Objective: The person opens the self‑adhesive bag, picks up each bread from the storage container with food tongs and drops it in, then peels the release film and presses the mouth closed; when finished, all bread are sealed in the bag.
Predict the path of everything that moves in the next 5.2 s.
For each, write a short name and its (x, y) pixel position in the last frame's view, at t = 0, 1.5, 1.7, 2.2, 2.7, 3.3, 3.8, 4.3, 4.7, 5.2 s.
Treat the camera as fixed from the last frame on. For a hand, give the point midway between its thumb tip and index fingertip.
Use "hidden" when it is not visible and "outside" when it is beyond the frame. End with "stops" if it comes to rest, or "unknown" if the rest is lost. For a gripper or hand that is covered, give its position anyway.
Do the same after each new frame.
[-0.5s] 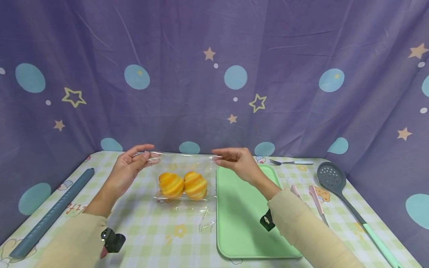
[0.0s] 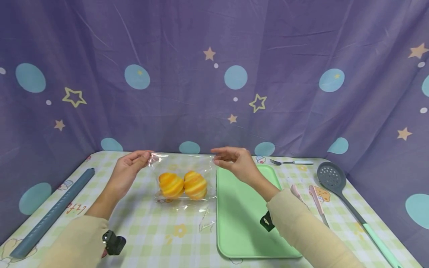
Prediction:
left hand: (148, 154) (159, 151) (161, 151) (163, 152) (164, 152) (162, 150) (154, 151) stops
right hand: (207, 158) (170, 157) (165, 159) (172, 165) (175, 166) (182, 167) (198, 170) (202, 172) (208, 173) (215, 174)

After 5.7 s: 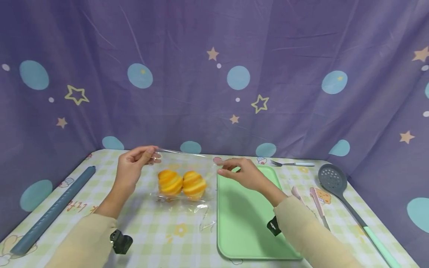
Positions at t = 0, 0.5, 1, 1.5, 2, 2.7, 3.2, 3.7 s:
clear plastic bag with two breads: (183, 180) (182, 180) (181, 176) (170, 201) (173, 201) (173, 204) stops
left hand: (151, 149) (150, 150) (147, 151) (140, 160) (148, 164) (145, 171) (146, 174) (144, 166)
right hand: (213, 170) (207, 165) (205, 162) (199, 172) (197, 173) (189, 196) unknown

